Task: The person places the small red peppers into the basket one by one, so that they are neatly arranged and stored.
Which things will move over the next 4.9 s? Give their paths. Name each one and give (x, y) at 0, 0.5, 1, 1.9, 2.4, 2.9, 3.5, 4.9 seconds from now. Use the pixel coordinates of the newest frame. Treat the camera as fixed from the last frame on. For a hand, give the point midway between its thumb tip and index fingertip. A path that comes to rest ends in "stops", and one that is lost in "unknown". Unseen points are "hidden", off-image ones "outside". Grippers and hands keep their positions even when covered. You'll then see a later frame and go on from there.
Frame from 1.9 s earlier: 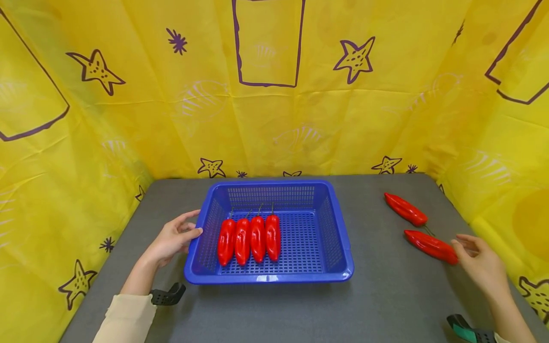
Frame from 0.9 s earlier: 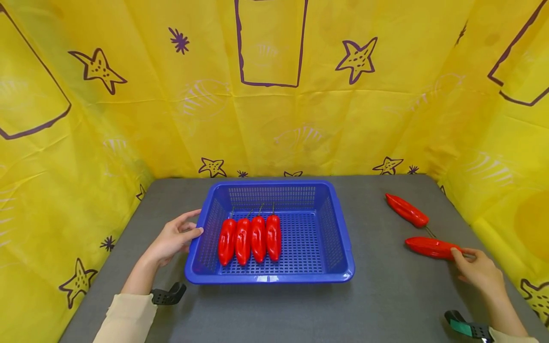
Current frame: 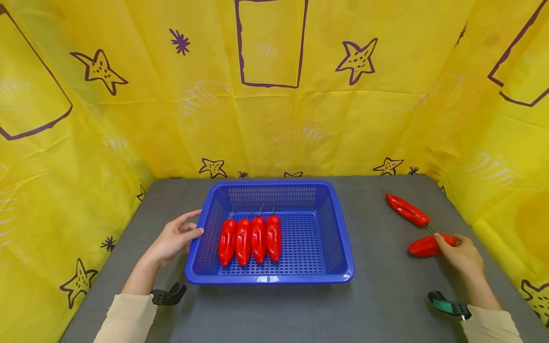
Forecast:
small red pepper: (431, 245) (434, 246) (441, 247) (433, 234) (411, 227) (388, 219) (363, 211) (314, 208)
right hand: (450, 237) (447, 238) (453, 237) (437, 216) (411, 209) (387, 200) (358, 192) (308, 193)

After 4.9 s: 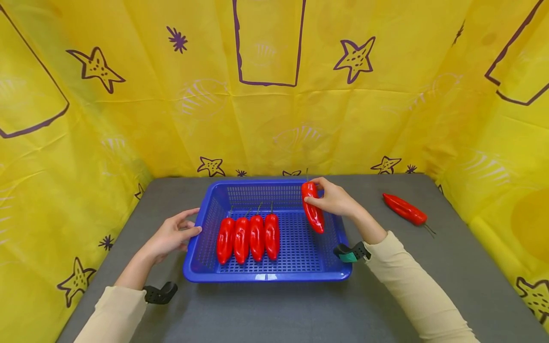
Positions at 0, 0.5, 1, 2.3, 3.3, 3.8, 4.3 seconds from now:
small red pepper: (312, 207) (301, 213) (292, 221) (288, 234) stops
right hand: (306, 192) (293, 199) (285, 208) (282, 222) (287, 215) (296, 200) (324, 183)

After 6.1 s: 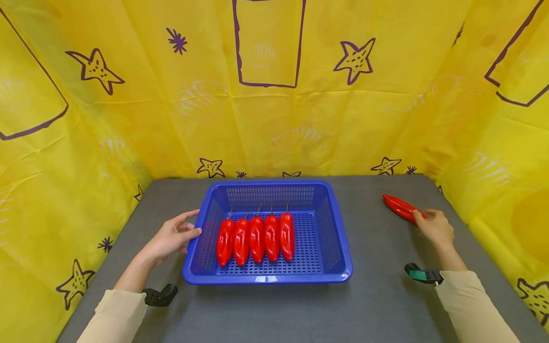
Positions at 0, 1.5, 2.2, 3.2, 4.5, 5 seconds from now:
small red pepper: (404, 210) (403, 208) (403, 208) (406, 210) (396, 203) (386, 196)
right hand: (423, 214) (422, 208) (421, 207) (417, 202) (400, 191) (388, 181)

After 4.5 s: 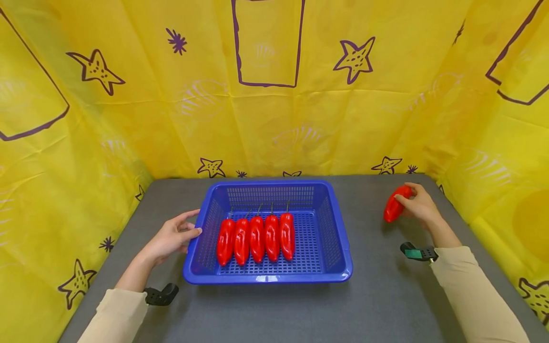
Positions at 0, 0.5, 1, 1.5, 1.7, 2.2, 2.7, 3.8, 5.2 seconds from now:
small red pepper: (396, 203) (386, 196) (372, 193) (353, 193) (348, 193) (334, 194) (322, 200) (306, 215) (302, 232)
right hand: (400, 190) (388, 180) (370, 176) (350, 175) (343, 176) (328, 178) (314, 185) (296, 202) (295, 221)

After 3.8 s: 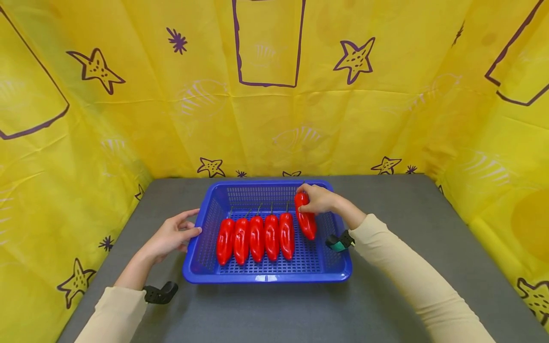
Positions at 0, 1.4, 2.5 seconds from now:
small red pepper: (305, 215) (302, 232) (302, 235)
right hand: (295, 202) (295, 221) (295, 211)

